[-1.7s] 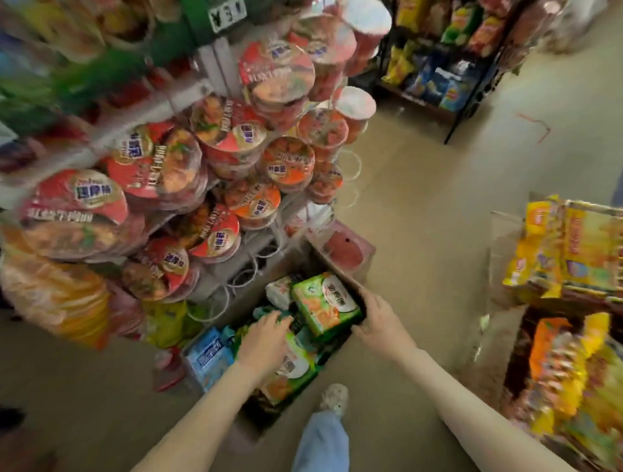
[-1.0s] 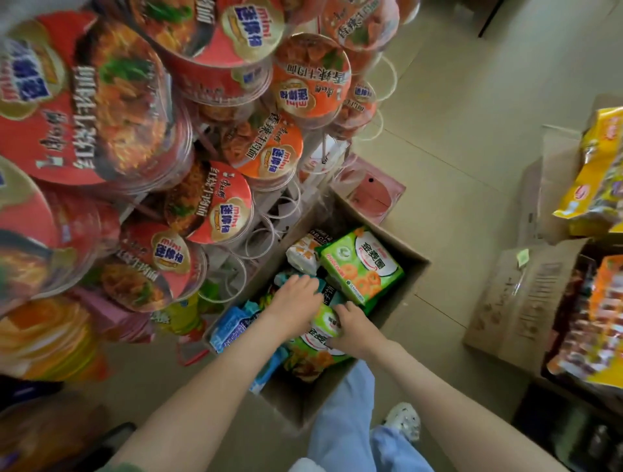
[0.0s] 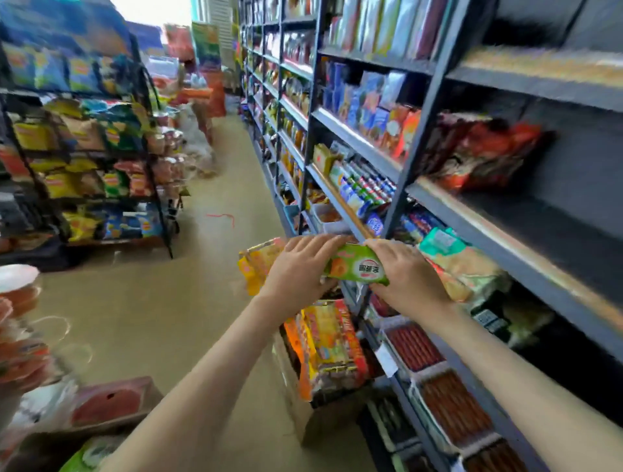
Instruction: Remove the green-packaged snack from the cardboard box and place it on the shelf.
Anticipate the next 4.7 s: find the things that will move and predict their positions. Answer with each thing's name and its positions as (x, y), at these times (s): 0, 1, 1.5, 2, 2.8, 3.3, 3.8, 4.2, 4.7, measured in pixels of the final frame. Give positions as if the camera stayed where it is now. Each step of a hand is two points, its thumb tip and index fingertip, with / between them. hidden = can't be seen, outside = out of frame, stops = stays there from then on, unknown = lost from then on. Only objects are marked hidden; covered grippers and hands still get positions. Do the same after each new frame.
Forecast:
green biscuit pack: (355, 265) (528, 181) (546, 173) (556, 174) (564, 168) stops
green biscuit pack: (101, 465) (101, 465) (101, 465) (101, 465) (101, 465) (101, 465) (101, 465) outside (86, 447)
left hand: (340, 279)/(341, 238) (459, 179)/(471, 157) (462, 179)/(485, 148) (463, 177)/(481, 149) (422, 188)/(427, 171) (240, 346)/(237, 332) outside outside (68, 450)/(54, 441)
right hand: (374, 292)/(369, 246) (542, 174)/(555, 151) (515, 197)/(527, 160) (515, 189)/(530, 162) (423, 184)/(429, 167) (272, 339)/(266, 311) (108, 453)/(119, 416) outside/(96, 443) outside/(61, 427)

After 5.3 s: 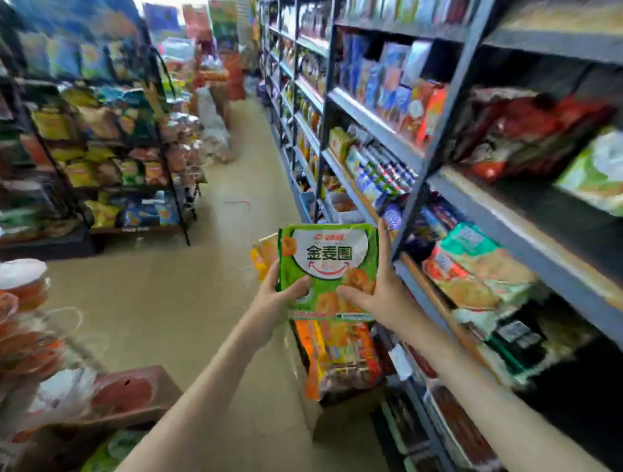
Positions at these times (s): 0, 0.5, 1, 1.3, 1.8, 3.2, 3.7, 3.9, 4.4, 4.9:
green biscuit pack: (328, 271) (567, 180) (592, 182) (607, 174) (605, 167) hidden hidden hidden hidden hidden
green biscuit pack: hidden hidden hidden hidden hidden (132, 454) (132, 454) (132, 451) outside (94, 429)
left hand: (310, 282)/(304, 260) (522, 188)/(527, 165) (560, 184)/(548, 133) (548, 190)/(597, 147) (561, 177)/(580, 142) outside outside outside outside (43, 464)/(58, 448)
right hand: (340, 288)/(379, 222) (567, 216)/outside (595, 195)/outside (577, 207)/(618, 149) (569, 195)/(601, 150) outside outside/(112, 458) outside outside (78, 441)/(121, 368)

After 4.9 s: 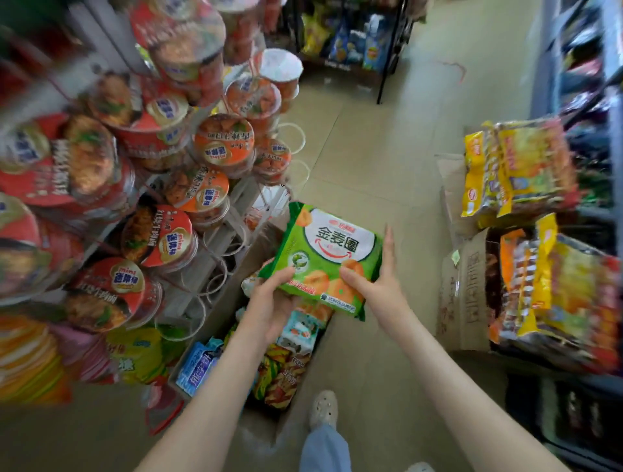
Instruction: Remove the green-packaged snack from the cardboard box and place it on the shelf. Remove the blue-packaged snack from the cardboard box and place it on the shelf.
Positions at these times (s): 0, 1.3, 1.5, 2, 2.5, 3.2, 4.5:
teal bear biscuit bag: (298, 331) (298, 331) (298, 331) (298, 331) (298, 331) (298, 331) (268, 298)

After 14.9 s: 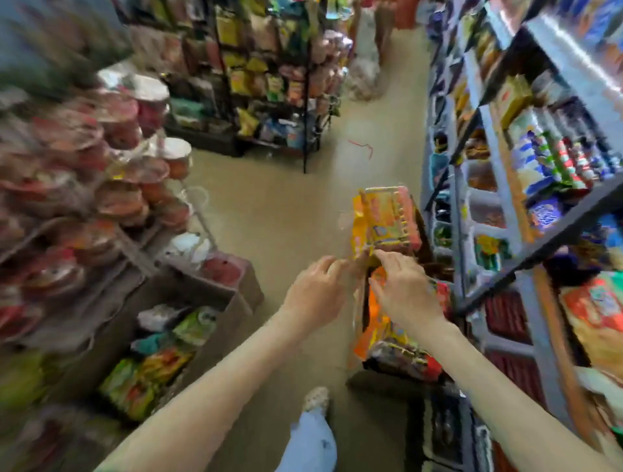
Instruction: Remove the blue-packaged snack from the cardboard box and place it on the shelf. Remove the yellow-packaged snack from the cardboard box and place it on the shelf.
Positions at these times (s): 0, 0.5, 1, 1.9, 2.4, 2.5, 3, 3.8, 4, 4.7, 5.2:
green biscuit pack: (197, 325) (197, 325) (193, 325) (171, 308) (210, 248) (247, 236) outside outside outside outside hidden
left hand: (339, 294)/(343, 272) (172, 340)/(167, 321) (162, 336)/(157, 312) (159, 310)/(159, 308) (197, 260)/(196, 251) (232, 248)/(231, 236) (610, 236)/(619, 199) outside outside outside (262, 286)/(267, 271)
right hand: (371, 294)/(375, 261) (224, 321)/(216, 295) (184, 341)/(196, 306) (157, 333)/(156, 287) (218, 261)/(233, 221) (260, 248)/(271, 204) outside outside outside outside (306, 270)/(301, 253)

